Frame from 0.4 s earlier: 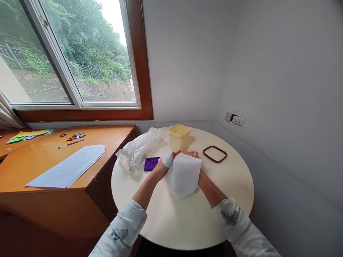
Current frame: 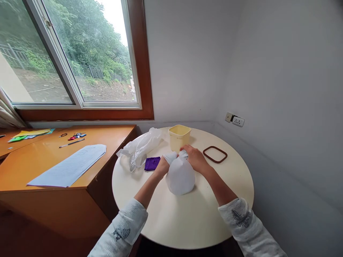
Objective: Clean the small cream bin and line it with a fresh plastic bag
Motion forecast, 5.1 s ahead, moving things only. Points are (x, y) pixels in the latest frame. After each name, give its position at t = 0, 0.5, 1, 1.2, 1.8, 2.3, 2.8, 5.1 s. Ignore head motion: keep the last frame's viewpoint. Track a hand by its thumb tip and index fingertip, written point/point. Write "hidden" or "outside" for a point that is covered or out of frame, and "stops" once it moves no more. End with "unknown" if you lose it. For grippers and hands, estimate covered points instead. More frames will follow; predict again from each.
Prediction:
left hand: (181, 156)/(184, 159) (185, 165)/(185, 164) (176, 160)/(177, 159) (173, 160)/(176, 161) (179, 160)/(181, 161) (182, 164)/(177, 165) (181, 159)/(178, 165) (184, 165)/(187, 159)
right hand: (182, 156)/(181, 153) (186, 158)/(182, 151) (176, 150)/(173, 151) (171, 159)/(172, 157) (182, 157)/(179, 155) (183, 158)/(185, 163) (183, 158)/(184, 161) unknown

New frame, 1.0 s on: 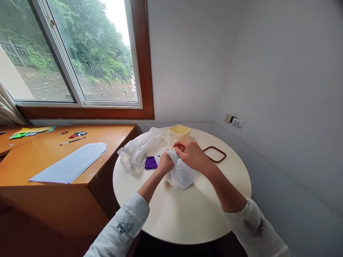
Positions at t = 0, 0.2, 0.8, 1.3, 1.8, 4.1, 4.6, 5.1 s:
filled white plastic trash bag: (181, 174) (181, 177) (180, 174) (184, 176) (183, 175) (186, 172) (188, 171) (179, 161)
left hand: (176, 159)/(177, 158) (174, 158)/(176, 159) (179, 159)/(181, 160) (182, 162)/(177, 163) (181, 157)/(178, 163) (184, 163)/(187, 158) (182, 161)/(184, 161) (171, 154)/(173, 153)
right hand: (177, 148)/(174, 149) (172, 157)/(173, 156) (182, 156)/(179, 154) (183, 157)/(184, 161) (183, 157)/(184, 160) unknown

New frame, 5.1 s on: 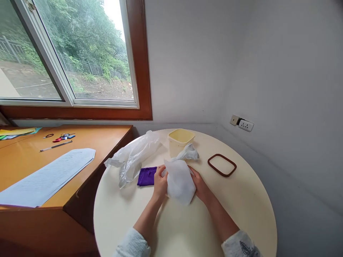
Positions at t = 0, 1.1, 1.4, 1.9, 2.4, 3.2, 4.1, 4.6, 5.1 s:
filled white plastic trash bag: (180, 178) (183, 186) (182, 186) (183, 186) (186, 189) (188, 190) hidden hidden (204, 143)
left hand: (171, 169)/(172, 167) (174, 173)/(175, 167) (174, 173)/(176, 168) (174, 174)/(176, 170) (171, 171)/(171, 167) (178, 173)/(177, 166) (172, 170)/(173, 167) (171, 173)/(175, 170) (170, 170)/(174, 170)
right hand: (187, 171)/(183, 164) (185, 173)/(182, 168) (187, 173)/(183, 169) (188, 172)/(186, 173) (195, 169)/(196, 178) (188, 178)/(184, 170) unknown

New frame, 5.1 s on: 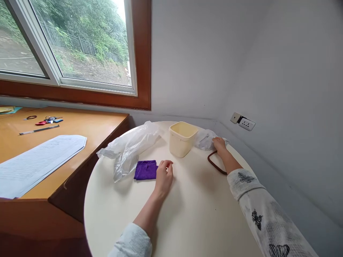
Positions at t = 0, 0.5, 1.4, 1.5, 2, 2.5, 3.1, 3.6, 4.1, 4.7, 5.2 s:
purple cloth: (146, 170) (146, 170) (157, 172) (158, 172) (169, 172) (194, 119) (179, 143) (171, 160) (167, 170) (172, 180) (179, 179)
small cream bin: (183, 139) (183, 139) (183, 139) (183, 139) (183, 139) (183, 139) (182, 140) (178, 158) (174, 167) (177, 173) (189, 182)
left hand: (170, 165)/(174, 165) (151, 161)/(154, 163) (148, 161)/(150, 163) (147, 162)/(149, 163) (148, 162)/(150, 162) (151, 161)/(152, 163) (155, 160)/(156, 159) (153, 155)/(156, 147) (150, 155)/(161, 147) (170, 162)/(176, 152) (191, 170)/(195, 162)
right hand: (215, 134)/(215, 133) (175, 172)/(168, 172) (160, 179)/(158, 176) (161, 178)/(159, 176) (172, 166)/(170, 169) (195, 122)/(194, 118) (183, 152)/(182, 153) (193, 173)/(186, 176) (189, 187)/(187, 194) (192, 200)/(191, 205) (185, 194)/(187, 201)

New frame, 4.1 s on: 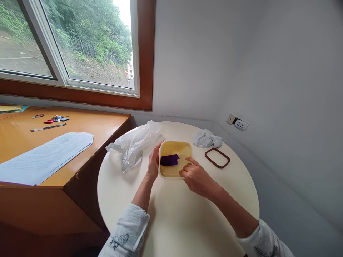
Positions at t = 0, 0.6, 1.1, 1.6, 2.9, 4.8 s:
purple cloth: (169, 160) (174, 167) (179, 168) (173, 157) hidden hidden
small cream bin: (175, 159) (178, 164) (189, 171) (184, 166) (182, 166) (195, 175)
left hand: (156, 147)/(164, 141) (173, 151)/(177, 144) (190, 156)/(194, 152) (181, 152)/(185, 147) (178, 150)/(183, 146) (194, 156)/(198, 156)
right hand: (188, 174)/(186, 180) (191, 184)/(190, 188) (185, 180)/(187, 186) (173, 168)/(168, 160) (168, 174)/(165, 173) (175, 173)/(176, 171)

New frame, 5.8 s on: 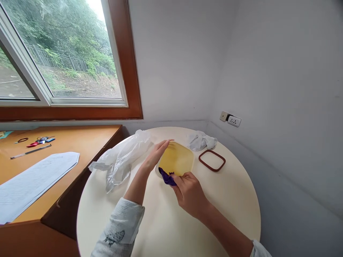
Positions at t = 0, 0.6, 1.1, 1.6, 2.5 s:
purple cloth: (167, 177) (164, 172) (167, 172) (170, 172) (175, 174)
small cream bin: (175, 162) (171, 159) (172, 167) (170, 167) (168, 166)
left hand: (169, 141)/(176, 142) (169, 151)/(175, 141) (171, 158)/(182, 149) (169, 157)/(180, 148) (168, 151)/(174, 147)
right hand: (175, 185)/(169, 179) (169, 175)/(169, 182) unknown

